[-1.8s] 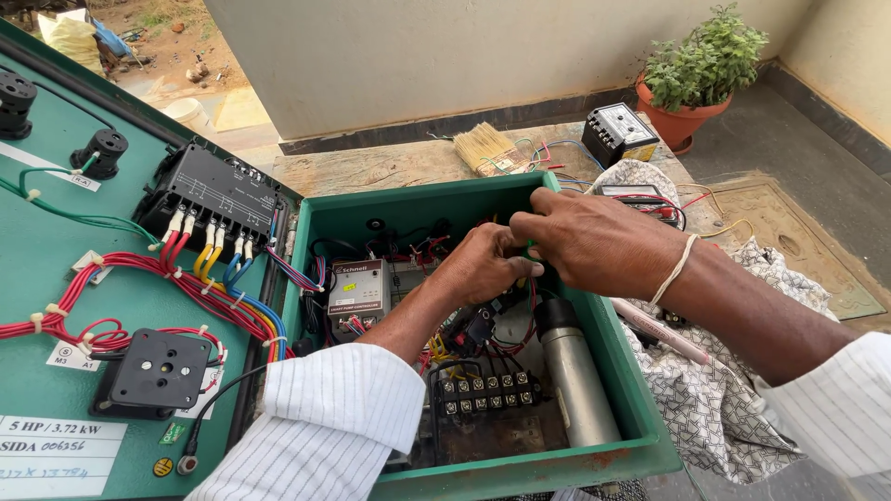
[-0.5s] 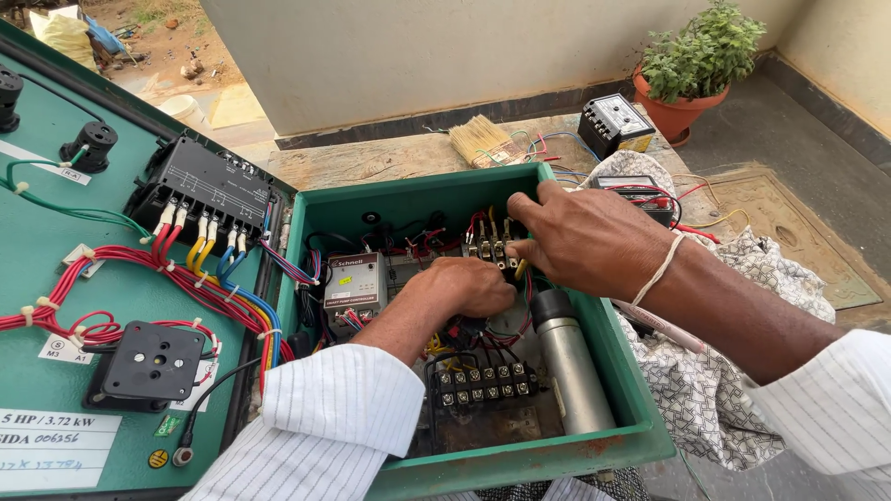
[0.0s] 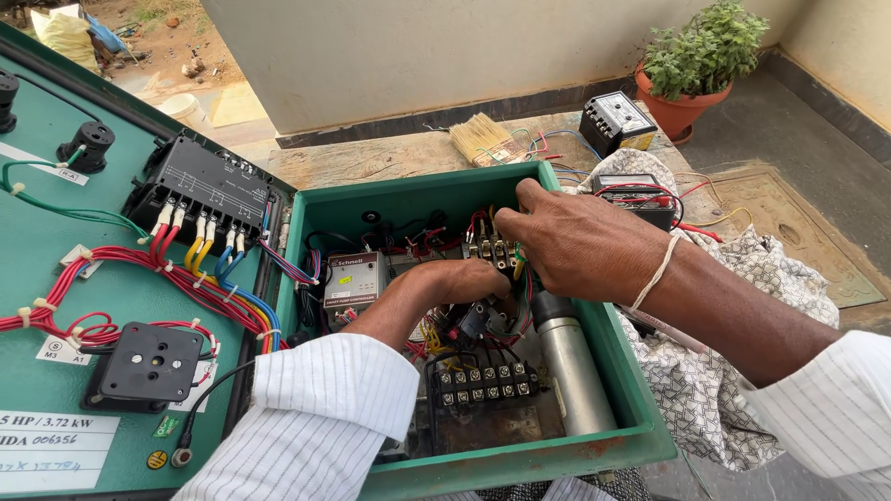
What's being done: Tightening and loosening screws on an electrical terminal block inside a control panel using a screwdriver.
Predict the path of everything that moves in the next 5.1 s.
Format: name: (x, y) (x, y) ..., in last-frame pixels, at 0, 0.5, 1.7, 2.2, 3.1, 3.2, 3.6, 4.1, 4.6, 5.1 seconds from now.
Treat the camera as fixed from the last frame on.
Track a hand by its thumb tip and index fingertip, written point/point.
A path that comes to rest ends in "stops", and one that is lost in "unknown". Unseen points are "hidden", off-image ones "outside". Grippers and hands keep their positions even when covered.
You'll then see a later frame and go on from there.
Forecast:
green-handled screwdriver: (521, 256) (538, 228) (556, 182) (553, 190) (579, 205) (581, 202) (569, 170) (481, 153) (431, 138) (476, 154)
green metal control panel box with hinged door: (448, 326) (448, 326) (449, 325) (447, 326) (446, 328) (446, 328) (431, 313) (368, 313) (331, 316) (344, 323)
left hand: (503, 302)/(512, 308) (499, 296)/(500, 301) (464, 185)/(461, 162) (449, 201)/(450, 172) (452, 196)/(460, 172) (454, 196)/(461, 168) (429, 180)/(434, 148) (349, 176)/(348, 138) (296, 169)/(295, 137) (335, 190)/(314, 137)
right hand: (532, 256)/(515, 231) (540, 222)/(550, 189) (567, 112)/(557, 101) (547, 130)/(542, 129) (591, 137)/(584, 131) (596, 133)/(587, 124) (590, 97)/(574, 84) (501, 71)/(484, 48) (445, 55)/(436, 37) (514, 92)/(503, 103)

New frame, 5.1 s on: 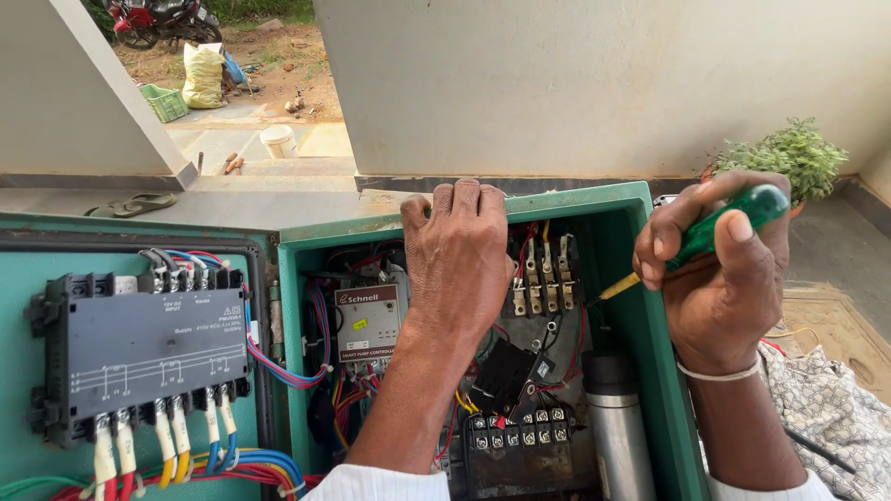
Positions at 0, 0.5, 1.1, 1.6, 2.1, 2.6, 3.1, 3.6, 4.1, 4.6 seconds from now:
green-handled screwdriver: (675, 256) (734, 294) (820, 342) (854, 342) (866, 373) (851, 361) (854, 380) (817, 370) (829, 380) (844, 405)
green metal control panel box with hinged door: (471, 369) (496, 376) (553, 396) (575, 406) (568, 416) (560, 422) stops
left hand: (491, 246)/(490, 200) (527, 247)/(531, 198) (613, 276)/(616, 241) (646, 296)/(650, 265) (653, 324)/(664, 297) (673, 340)/(670, 336) (633, 377)/(640, 345) (638, 387)/(661, 340) (644, 366)/(659, 333) (640, 355)/(653, 331)
right hand: (740, 218)/(710, 219) (796, 262)/(783, 262) outside/(868, 326) outside (877, 372)/(862, 351) (887, 385)/(888, 372) (884, 398)/(879, 390) (830, 377)/(840, 372) outside/(834, 385) outside/(845, 414)

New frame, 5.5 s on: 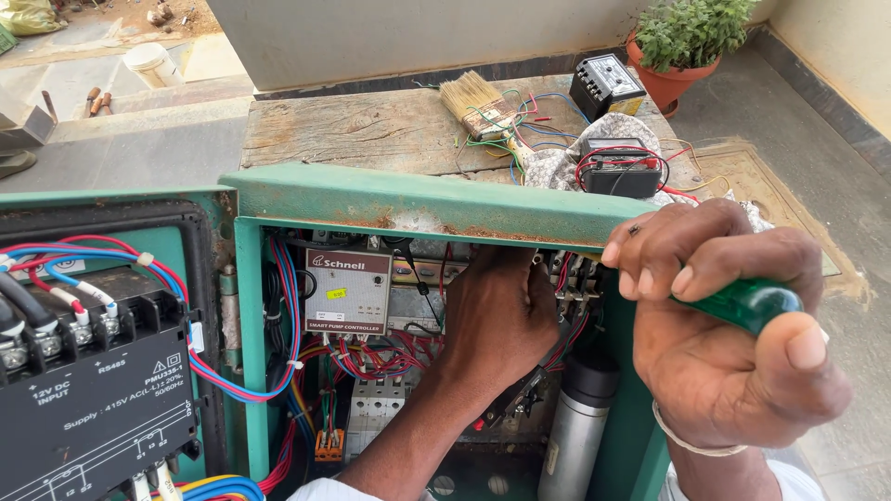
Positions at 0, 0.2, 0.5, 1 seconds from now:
right hand: (809, 325)/(692, 307) (779, 332)/(689, 314) (798, 337)/(698, 318) (793, 327)/(693, 311)

